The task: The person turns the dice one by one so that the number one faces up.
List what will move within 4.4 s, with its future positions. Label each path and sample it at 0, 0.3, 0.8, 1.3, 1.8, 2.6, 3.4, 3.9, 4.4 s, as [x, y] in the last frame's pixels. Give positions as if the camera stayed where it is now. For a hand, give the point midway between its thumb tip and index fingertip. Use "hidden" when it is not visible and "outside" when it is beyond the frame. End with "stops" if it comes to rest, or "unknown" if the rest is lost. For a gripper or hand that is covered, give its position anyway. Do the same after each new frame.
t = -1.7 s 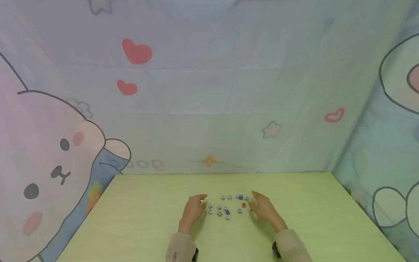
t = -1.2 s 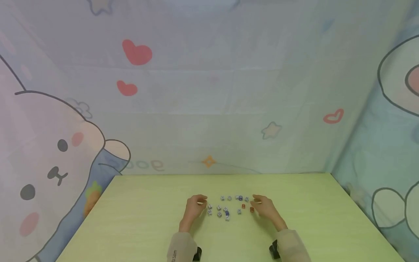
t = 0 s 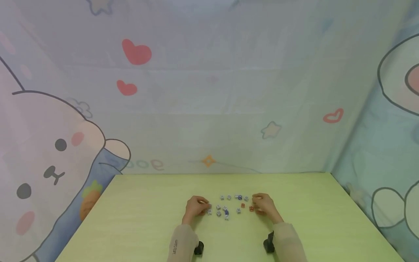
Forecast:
right hand: [249, 193] [246, 193] [243, 194] stops

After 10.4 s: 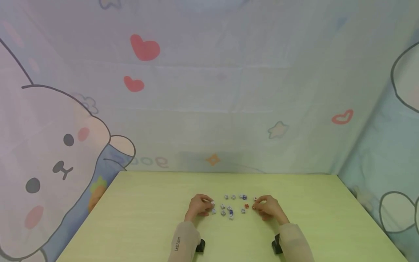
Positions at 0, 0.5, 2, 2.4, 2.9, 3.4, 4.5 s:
red die: [255, 207] [255, 207] [256, 206] [254, 200] [251, 198] [251, 198] hidden
right hand: [251, 201] [250, 200] [251, 203] [249, 196] [246, 194] [247, 192] [241, 194]

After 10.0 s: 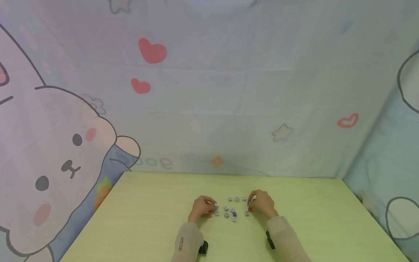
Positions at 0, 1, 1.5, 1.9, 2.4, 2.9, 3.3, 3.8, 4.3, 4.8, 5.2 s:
white die: [245, 199] [245, 199] [245, 199] [245, 199] [244, 200] [244, 203] [243, 203] [242, 205] [247, 204] [259, 212] [259, 211]
right hand: [245, 199] [247, 197] [246, 196] [242, 192] [240, 195] [240, 199] [239, 199] [239, 199] [244, 200] [256, 207] [255, 207]

